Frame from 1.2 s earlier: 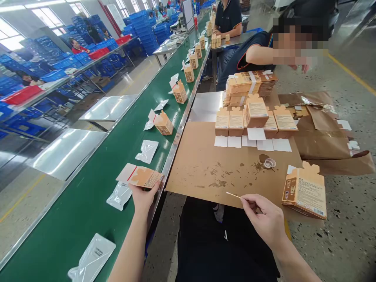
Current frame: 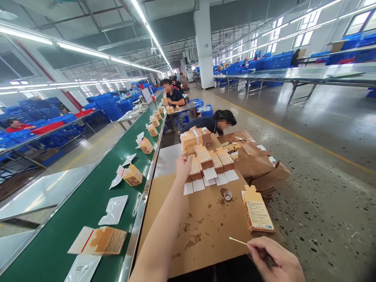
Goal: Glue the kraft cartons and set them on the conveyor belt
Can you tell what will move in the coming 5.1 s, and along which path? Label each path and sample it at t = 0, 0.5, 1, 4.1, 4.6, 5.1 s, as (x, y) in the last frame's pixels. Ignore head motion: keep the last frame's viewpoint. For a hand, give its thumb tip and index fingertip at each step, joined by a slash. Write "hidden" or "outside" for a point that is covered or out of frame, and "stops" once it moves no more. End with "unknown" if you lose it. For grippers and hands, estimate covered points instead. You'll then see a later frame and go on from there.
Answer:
cotton glue swab: (240, 242) (247, 224) (231, 195) (227, 246) (229, 252) (231, 258)
printed kraft carton: (204, 157) (198, 156) (167, 228) (81, 263) (81, 259) (101, 236)
left hand: (191, 155)/(185, 154) (200, 158)/(196, 157) (169, 229)/(165, 222) (137, 241)/(119, 246) outside (114, 236)/(78, 246)
right hand: (250, 245)/(247, 253) (261, 227)/(258, 235) (235, 194)/(234, 200) (237, 244)/(236, 255) unknown

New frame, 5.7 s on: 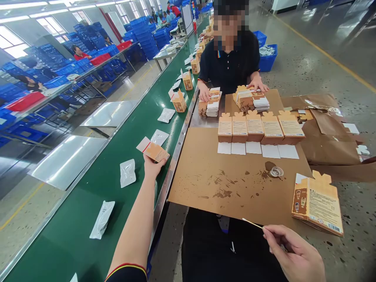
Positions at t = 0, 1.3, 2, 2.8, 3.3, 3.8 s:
cotton glue swab: (254, 224) (299, 210) (278, 170) (239, 188) (253, 206) (253, 213)
printed kraft carton: (156, 153) (194, 93) stops
printed kraft carton: (225, 128) hidden (217, 162) (221, 168) (225, 176) (157, 174)
right hand: (265, 230)/(262, 233) (321, 220)/(309, 223) (282, 172)/(279, 179) (244, 190)/(239, 195) (262, 211)/(257, 218) (266, 217)/(262, 223)

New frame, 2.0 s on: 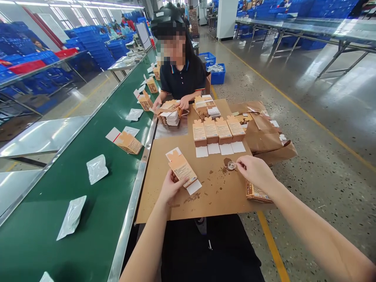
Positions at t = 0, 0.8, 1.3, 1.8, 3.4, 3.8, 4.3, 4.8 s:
cotton glue swab: (234, 164) (207, 188) (219, 201) (219, 206) (241, 186) (232, 164) (220, 178) (210, 192)
printed kraft carton: (182, 168) (185, 173) (192, 180) (116, 199) (139, 126) stops
printed kraft carton: hidden hidden hidden hidden (185, 138) (176, 178) (186, 172) (188, 177)
left hand: (189, 177)/(181, 169) (194, 185)/(181, 172) (195, 191)/(181, 177) (141, 192)/(114, 194) (179, 140)/(177, 144) (179, 185)/(174, 177) (191, 180)/(181, 174) (195, 186)/(181, 175)
right hand: (237, 165)/(236, 171) (211, 188)/(209, 194) (226, 202)/(224, 210) (228, 206)/(226, 213) (250, 188)/(246, 193) (236, 162)/(237, 168) (226, 180)/(223, 183) (215, 192)/(212, 198)

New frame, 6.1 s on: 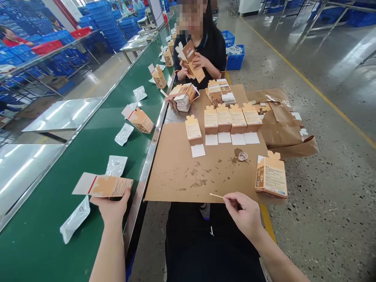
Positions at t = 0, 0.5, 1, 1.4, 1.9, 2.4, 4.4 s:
cotton glue swab: (218, 196) (233, 193) (250, 165) (244, 155) (206, 179) (210, 180) (252, 168)
printed kraft carton: (110, 186) (118, 165) stops
printed kraft carton: (194, 130) (194, 130) (188, 146) (183, 158) (186, 157) (190, 164) (131, 127)
left hand: (131, 187)/(103, 190) (141, 182)/(121, 182) unknown
right hand: (227, 197)/(224, 204) (244, 196)/(242, 203) (259, 168)/(253, 174) (248, 154)/(249, 161) (212, 179)/(210, 183) (217, 181)/(214, 187) (262, 171)/(256, 176)

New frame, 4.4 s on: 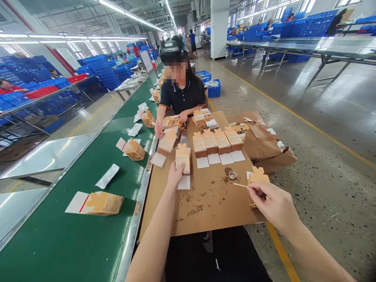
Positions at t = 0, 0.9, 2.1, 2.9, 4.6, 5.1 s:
cotton glue swab: (241, 186) (207, 197) (216, 214) (210, 222) (230, 218) (241, 181)
printed kraft carton: (183, 159) (177, 185) (186, 194) (97, 224) (128, 177) (128, 177)
printed kraft carton: (167, 142) (167, 142) (167, 142) (167, 142) (170, 149) (145, 181)
left hand: (187, 163)/(182, 163) (185, 191)/(173, 184) (194, 205)/(180, 193) (119, 210)/(99, 210) (168, 153)/(162, 146) (145, 191)/(144, 184)
right hand: (250, 187)/(247, 193) (215, 197)/(212, 202) (225, 215)/(222, 223) (219, 220)/(218, 229) (239, 218)/(238, 226) (247, 181)/(245, 187)

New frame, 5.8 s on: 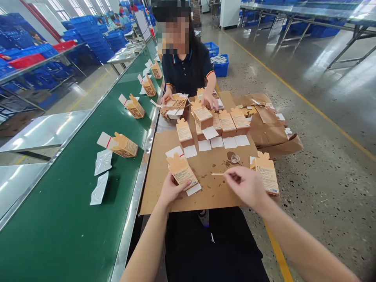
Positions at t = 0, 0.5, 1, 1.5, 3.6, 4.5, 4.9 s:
cotton glue swab: (219, 174) (204, 188) (217, 197) (215, 197) (233, 196) (247, 181) (234, 157)
printed kraft carton: (183, 171) (184, 174) (187, 181) (99, 201) (110, 163) (121, 141) (121, 141)
printed kraft carton: hidden hidden hidden hidden (192, 117) (178, 112) (175, 170)
left hand: (191, 181)/(183, 172) (193, 183)/(183, 173) (195, 191)/(185, 179) (122, 195)/(95, 206) (129, 165)/(105, 161) (175, 123)/(170, 117) (180, 175)/(175, 168)
right hand: (225, 174)/(222, 177) (208, 188)/(206, 195) (225, 197)/(222, 204) (224, 197)/(222, 205) (243, 198)/(243, 202) (258, 182)/(254, 188) (238, 156)/(238, 163)

